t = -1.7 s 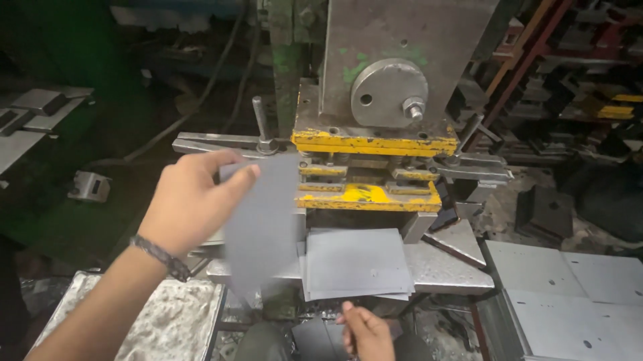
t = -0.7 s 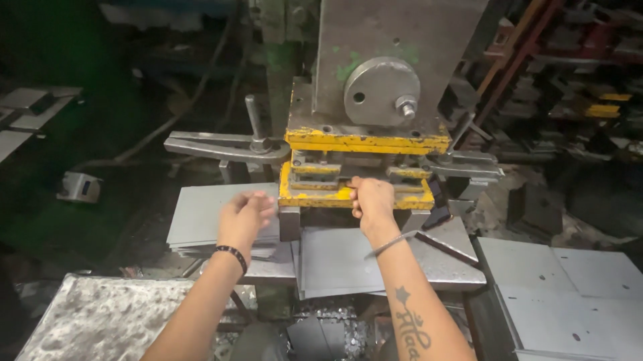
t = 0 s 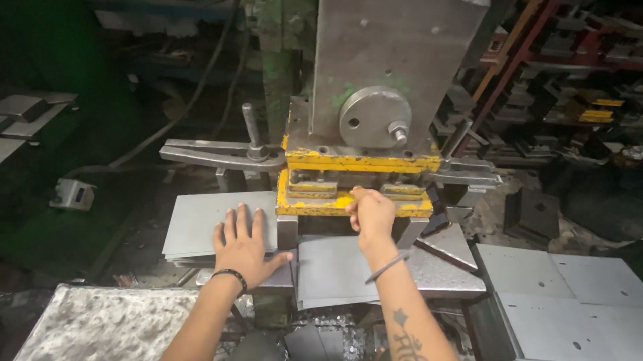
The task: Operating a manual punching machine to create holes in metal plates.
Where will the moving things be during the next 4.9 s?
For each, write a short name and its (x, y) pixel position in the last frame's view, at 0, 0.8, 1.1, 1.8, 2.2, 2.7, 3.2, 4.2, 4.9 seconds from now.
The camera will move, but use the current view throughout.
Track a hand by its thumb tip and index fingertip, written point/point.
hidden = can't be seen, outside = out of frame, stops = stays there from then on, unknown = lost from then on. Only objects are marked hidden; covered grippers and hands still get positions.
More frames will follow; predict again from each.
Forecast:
grey metal plate: (347, 223) (349, 265) (340, 270) (340, 270) (340, 270) (340, 270) (340, 270) hidden hidden
grey metal plate: (214, 223) (217, 227) (255, 222) (347, 197) (347, 190) (347, 190) (349, 213) (352, 259) (336, 270)
left hand: (290, 257)/(254, 209) (267, 265)/(257, 223) (267, 200)/(253, 206) (294, 204)/(298, 200) (249, 207)/(257, 204) (285, 255)/(247, 208) (278, 257)/(248, 207) (273, 257)/(252, 214) (256, 250)/(246, 216)
right hand: (356, 189)/(353, 191) (367, 295)/(359, 311) (346, 303)/(339, 322) (347, 208)/(342, 210) (351, 187)/(350, 191) (352, 185)/(347, 194) (352, 188)/(347, 193) (356, 293)/(349, 300) (343, 324)/(339, 342)

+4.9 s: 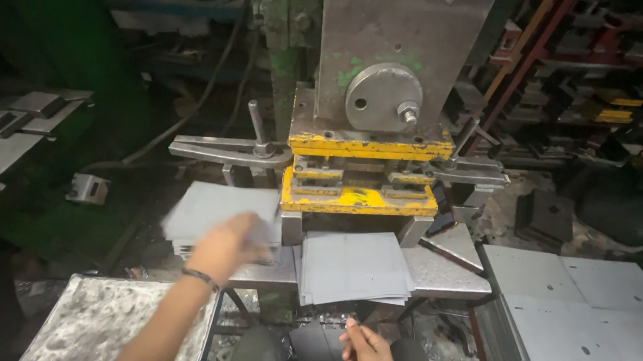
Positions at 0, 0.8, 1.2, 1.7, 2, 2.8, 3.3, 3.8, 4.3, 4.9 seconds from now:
grey metal plate: (221, 214) (362, 241) (359, 215) (356, 188) (354, 187) (359, 198) (363, 209) (345, 264) stops
grey metal plate: hidden (221, 213) (221, 213) (221, 213) (221, 213) (221, 213) (221, 213) (208, 211) (362, 220) (358, 185)
left hand: (263, 246)/(254, 212) (291, 220)/(297, 221) (308, 234)/(307, 234) (267, 207)/(270, 205) (282, 227)/(257, 202) (287, 254)/(259, 205) (287, 252)/(259, 204) (259, 231)/(251, 222) (304, 214)/(305, 214) (267, 201)/(271, 202)
right hand: (349, 323)/(345, 341) (336, 292)/(334, 268) (360, 255)/(351, 245) (355, 187)/(352, 187) (362, 185)/(356, 193) (363, 173)/(363, 176) (374, 239)/(372, 250) (358, 304)/(353, 327) (353, 272)/(350, 250) (357, 185)/(356, 191)

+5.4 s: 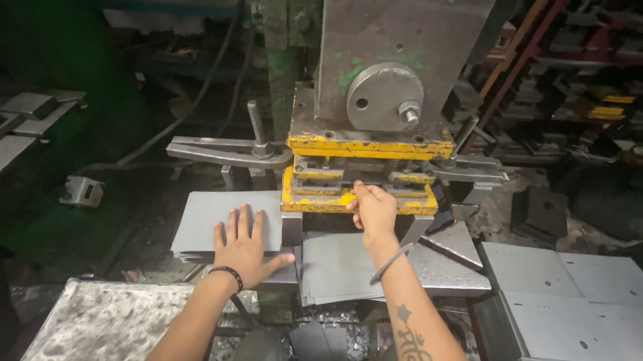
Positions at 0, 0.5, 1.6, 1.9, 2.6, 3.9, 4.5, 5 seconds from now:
grey metal plate: (352, 187) hidden (339, 273) (339, 273) (339, 273) (339, 273) hidden hidden
grey metal plate: (221, 220) (221, 220) (263, 211) (369, 247) (353, 186) (364, 199) (375, 262) (375, 262)
grey metal plate: hidden hidden hidden (222, 218) (222, 218) (222, 218) (206, 211) (217, 229)
left hand: (292, 259)/(256, 211) (287, 264)/(258, 209) (268, 189)/(251, 197) (305, 215)/(314, 222) (266, 204)/(273, 205) (283, 258)/(264, 212) (247, 212)/(244, 197) (246, 242)/(265, 221)
right hand: (359, 182)/(353, 194) (359, 183)/(354, 192) (354, 306)/(348, 327) (342, 295)/(341, 273) (351, 182)/(352, 193) (365, 210)/(361, 215) (364, 305)/(355, 329) (356, 323)/(350, 344)

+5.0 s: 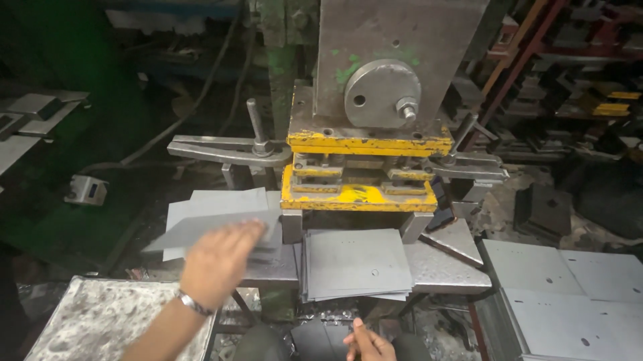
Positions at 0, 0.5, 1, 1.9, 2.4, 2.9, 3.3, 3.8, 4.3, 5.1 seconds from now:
grey metal plate: (213, 231) (326, 255) (352, 192) (352, 185) (352, 181) (369, 243) (375, 258) (351, 277) stops
grey metal plate: (186, 213) (186, 213) (186, 213) (186, 213) (186, 213) (186, 213) (186, 213) (241, 223) (373, 215) (357, 184)
left hand: (242, 243)/(262, 221) (272, 210)/(281, 214) (302, 205)/(303, 202) (293, 254)/(257, 206) (289, 257)/(258, 206) (286, 254)/(255, 204) (282, 253)/(254, 203) (255, 197)/(229, 204) (310, 209)/(315, 208) (280, 211)/(261, 197)
right hand: (356, 323)/(350, 344) (327, 322)/(320, 310) (353, 200)/(347, 206) (359, 179)/(351, 188) (361, 172)/(364, 178) (371, 273)/(368, 283) (365, 278)/(361, 285) (365, 278)/(358, 299) (363, 245)/(359, 226) (357, 170)/(354, 179)

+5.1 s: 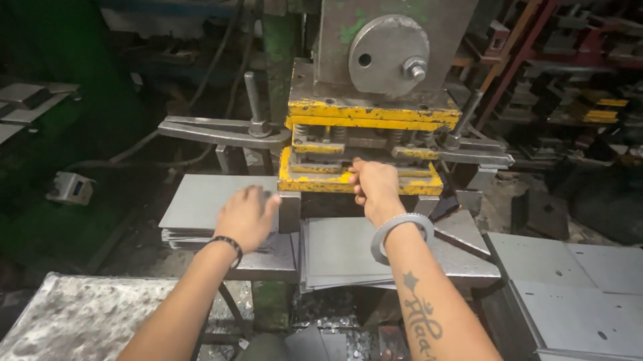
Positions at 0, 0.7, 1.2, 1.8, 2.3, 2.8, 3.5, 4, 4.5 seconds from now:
grey metal plate: (357, 166) (361, 165) (364, 163) (367, 234) (372, 246) stops
grey metal plate: (211, 203) (211, 203) (211, 203) (211, 203) (205, 191) (216, 206) (306, 227) (360, 175) (356, 164)
left hand: (278, 199)/(259, 187) (297, 246)/(268, 189) (298, 248)/(270, 191) (285, 235)/(268, 193) (258, 211)/(250, 204) (259, 241)/(267, 212) (250, 137)/(255, 145) (307, 189)/(299, 180) (264, 187)/(256, 182)
right hand: (355, 161)/(353, 170) (358, 161)/(354, 173) (367, 155)/(364, 163) (375, 262)/(369, 271) (366, 273)/(354, 289) (369, 287)/(357, 303) (334, 297)/(323, 301) (361, 195)/(352, 199) (352, 164)/(350, 168)

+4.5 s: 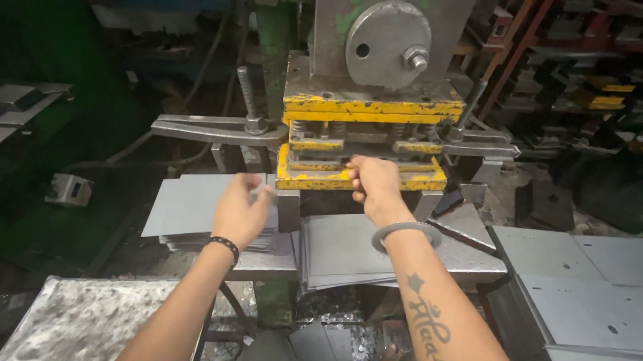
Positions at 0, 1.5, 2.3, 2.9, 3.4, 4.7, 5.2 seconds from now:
grey metal plate: (357, 160) (361, 163) (348, 248) (348, 248) (348, 248) (348, 248) hidden
grey metal plate: (196, 206) (196, 206) (281, 218) (353, 166) (354, 160) (360, 162) (359, 231)
left hand: (263, 185)/(255, 181) (283, 245)/(254, 192) (262, 137)/(256, 146) (284, 171)/(294, 173) (287, 224)/(260, 187) (277, 244)/(258, 191) (273, 240)/(258, 190)
right hand: (353, 161)/(350, 165) (370, 163)/(365, 169) (351, 291)/(342, 305) (352, 169)/(345, 173) (356, 157)/(352, 162) (366, 155)/(361, 157) (374, 264)/(371, 276)

